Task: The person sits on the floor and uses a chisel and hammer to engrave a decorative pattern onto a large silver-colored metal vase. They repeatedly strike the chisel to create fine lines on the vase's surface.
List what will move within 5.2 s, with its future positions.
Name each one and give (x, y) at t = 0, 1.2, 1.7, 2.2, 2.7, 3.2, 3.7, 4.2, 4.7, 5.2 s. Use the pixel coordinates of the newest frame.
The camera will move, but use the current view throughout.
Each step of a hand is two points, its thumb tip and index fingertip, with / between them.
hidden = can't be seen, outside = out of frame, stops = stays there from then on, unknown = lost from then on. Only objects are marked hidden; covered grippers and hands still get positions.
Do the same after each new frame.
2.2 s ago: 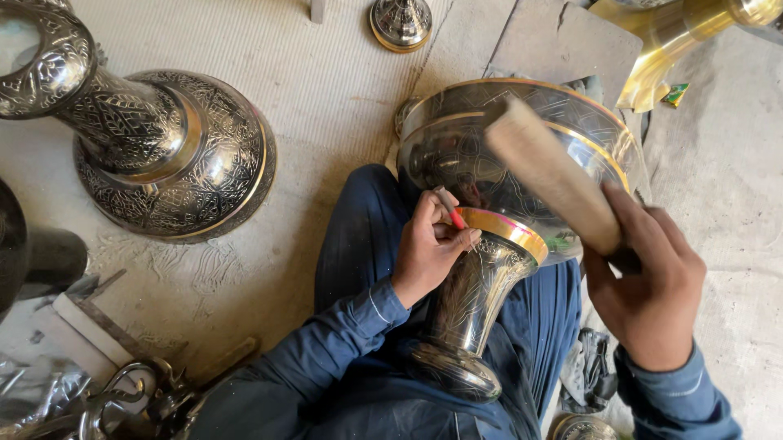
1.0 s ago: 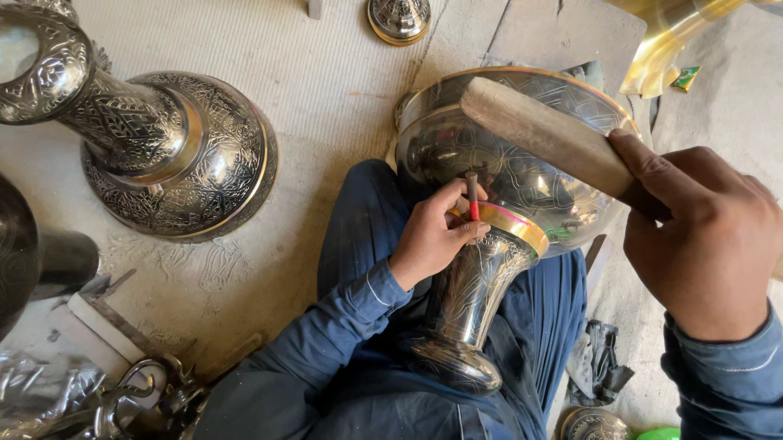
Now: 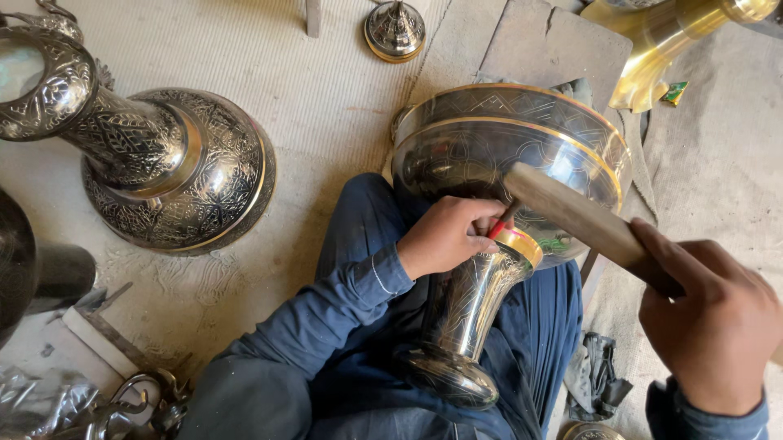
small chisel with red grip: (500, 225) (505, 235) (458, 220) (442, 219) (445, 221) (449, 220) (496, 229) (495, 227) (468, 224) (455, 227)
flat wooden mallet stick: (636, 254) (636, 285) (580, 164) (526, 155) (548, 149) (550, 163) (587, 226) (601, 232) (586, 197) (566, 179)
left hand: (493, 247)/(509, 221) (492, 260)/(507, 234) (474, 241)/(462, 225) (462, 234)/(445, 214) (464, 233)/(448, 219) (469, 235)/(450, 219) (493, 252)/(508, 204) (491, 248)/(502, 204) (480, 244)/(473, 223) (472, 241)/(456, 223)
right hand: (660, 273)/(640, 220) (640, 305)/(656, 272) (585, 169)/(549, 144) (532, 170)/(482, 130) (526, 155)/(477, 134) (547, 173)/(499, 142) (581, 242)/(593, 187) (618, 232)/(606, 197) (591, 193)/(564, 169) (563, 179)/(514, 156)

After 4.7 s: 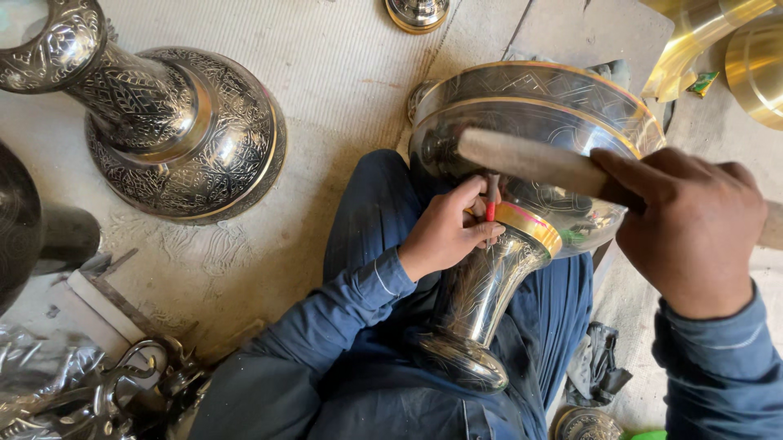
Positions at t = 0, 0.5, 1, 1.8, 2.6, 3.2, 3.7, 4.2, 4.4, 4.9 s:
small chisel with red grip: (491, 208) (476, 210) (477, 212) (490, 209) (516, 214) (539, 237) (514, 212) (493, 206) (485, 206) (485, 204)
flat wooden mallet stick: (624, 186) (609, 165) (609, 168) (611, 173) (654, 216) (666, 276) (659, 281) (617, 204) (607, 181) (618, 170)
left hand: (502, 229)/(496, 207) (492, 226)/(478, 206) (493, 229)/(481, 209) (505, 229)/(499, 201) (514, 238)/(523, 206) (522, 257)/(554, 221) (514, 235)/(530, 191) (502, 226)/(500, 198) (498, 224)/(488, 198) (500, 220)/(489, 191)
right hand: (630, 182)/(603, 155) (604, 166)/(554, 137) (601, 170)/(557, 134) (619, 184)/(587, 136) (670, 237)/(656, 197) (649, 297)/(676, 263) (634, 291)/(671, 263) (648, 211)/(627, 173) (632, 175)/(606, 146) (635, 181)/(609, 149)

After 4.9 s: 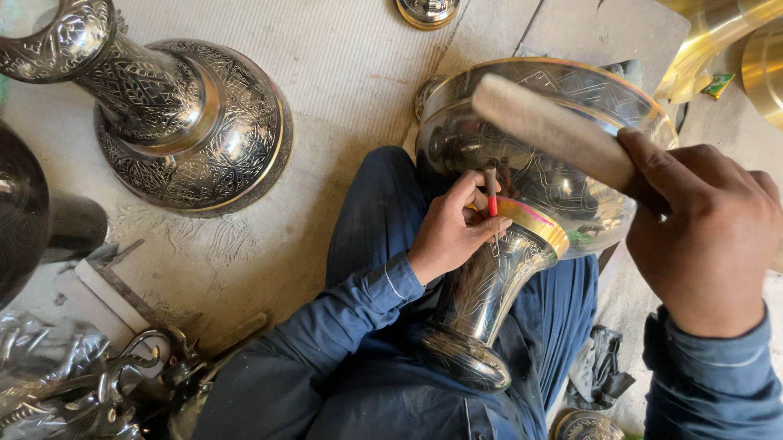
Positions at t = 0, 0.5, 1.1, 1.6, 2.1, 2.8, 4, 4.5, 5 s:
small chisel with red grip: (492, 203) (519, 210) (491, 214) (515, 214) (526, 214) (563, 245) (560, 268) (557, 237) (542, 215)
flat wooden mallet stick: (630, 171) (647, 231) (637, 204) (655, 218) (707, 258) (670, 327) (614, 333) (664, 291) (667, 246)
left hand: (507, 220)/(496, 190) (521, 231)/(528, 195) (511, 226)/(491, 208) (526, 236)/(523, 209) (528, 236)/(534, 185) (539, 265)/(578, 237) (532, 275)/(581, 267) (537, 258)/(576, 227) (531, 238)/(553, 194)
right hand: (647, 183)/(621, 150) (679, 238)/(661, 205) (671, 231)/(642, 189) (684, 223)/(642, 180) (712, 275)/(732, 240) (642, 341)/(678, 315) (606, 353)/(639, 339) (659, 307)/(694, 284) (681, 261)/(673, 223)

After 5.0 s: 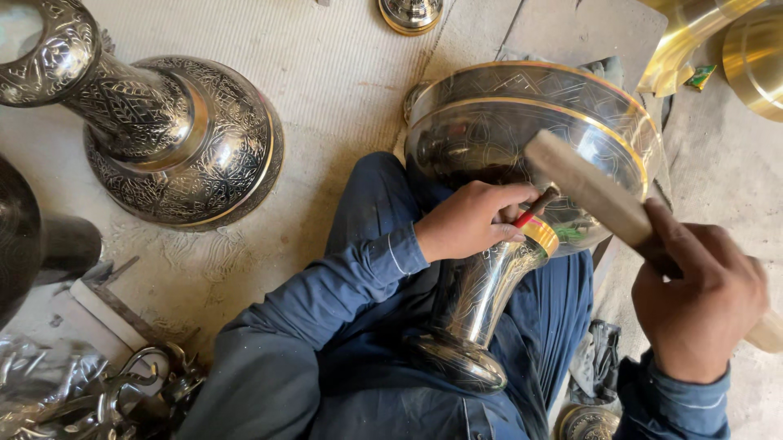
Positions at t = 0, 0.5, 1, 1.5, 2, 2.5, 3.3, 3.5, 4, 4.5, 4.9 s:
small chisel with red grip: (529, 214) (475, 207) (474, 210) (444, 193) (554, 236) (563, 245) (562, 267) (561, 271) (557, 266) (550, 239) (529, 220)
flat wooden mallet stick: (648, 238) (622, 202) (595, 172) (601, 229) (591, 295) (636, 307) (628, 327) (625, 328) (603, 312) (632, 287) (647, 271)
left hand: (519, 236)/(538, 193) (492, 221)/(477, 198) (491, 222)/(473, 206) (466, 202)/(447, 185) (542, 252)/(579, 217) (545, 263)/(592, 233) (536, 273)/(588, 268) (532, 276)/(583, 273) (532, 278)/(572, 265) (531, 257)/(558, 231) (532, 239)/(539, 197)
right hand: (663, 252)/(652, 215) (650, 222)/(636, 183) (588, 158)/(548, 127) (619, 246)/(638, 204) (557, 317)/(582, 319) (597, 320)/(625, 319) (582, 324)/(604, 323) (579, 323)/(599, 328) (579, 321)/(603, 321) (605, 308)/(633, 303) (604, 287)/(637, 276)

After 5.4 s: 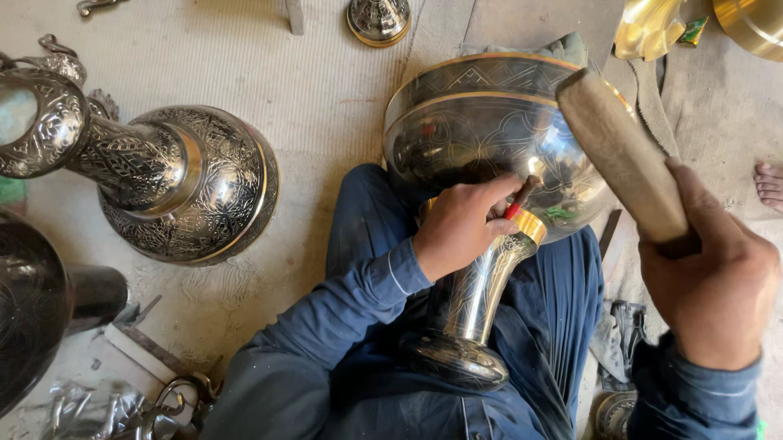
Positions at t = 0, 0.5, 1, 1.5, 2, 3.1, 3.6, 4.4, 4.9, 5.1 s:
small chisel with red grip: (515, 207) (538, 220) (509, 210) (525, 218) (537, 252) (452, 215) (478, 208) (467, 208) (459, 214) (449, 225)
flat wooden mallet stick: (655, 208) (631, 237) (619, 243) (639, 260) (629, 313) (589, 210) (571, 183) (609, 180) (556, 157) (524, 183)
left hand: (515, 228)/(515, 195) (527, 239)/(550, 208) (508, 231)/(518, 184) (515, 241)/(542, 197) (511, 267)/(565, 247) (474, 227)/(451, 216) (491, 228)/(479, 206) (485, 226)/(469, 196) (477, 225)/(459, 213) (471, 231)/(452, 226)
right hand: (654, 215)/(662, 173) (618, 265)/(648, 207) (599, 268)/(642, 212) (623, 276)/(656, 226) (588, 316)/(643, 299) (603, 241)/(618, 194) (611, 187)/(551, 149) (643, 202)/(610, 151) (586, 164)/(527, 143) (533, 191)/(476, 163)

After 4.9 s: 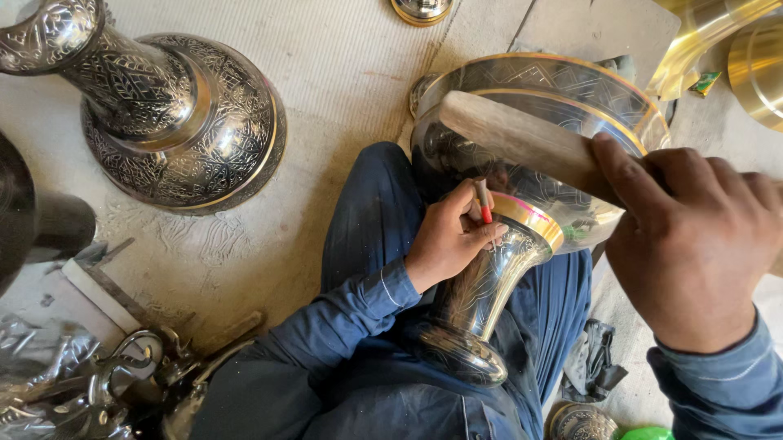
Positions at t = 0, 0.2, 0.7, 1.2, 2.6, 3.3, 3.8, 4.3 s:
small chisel with red grip: (486, 211) (472, 221) (475, 216) (477, 211) (517, 163) (385, 138) (388, 133) (390, 90)
flat wooden mallet stick: (618, 175) (593, 194) (589, 248) (628, 217) (607, 326) hidden hidden hidden
left hand: (501, 226)/(486, 211) (494, 231)/(474, 223) (490, 248)/(482, 227) (496, 227)/(480, 206) (517, 182)/(526, 166) (401, 147)/(397, 140) (402, 138)/(402, 135) (401, 75)/(415, 85)
right hand: (645, 188)/(593, 155) (597, 203)/(548, 164) (573, 251)/(542, 208) (647, 238)/(609, 188) (581, 344)/(612, 336) outside outside (675, 176)/(689, 165)

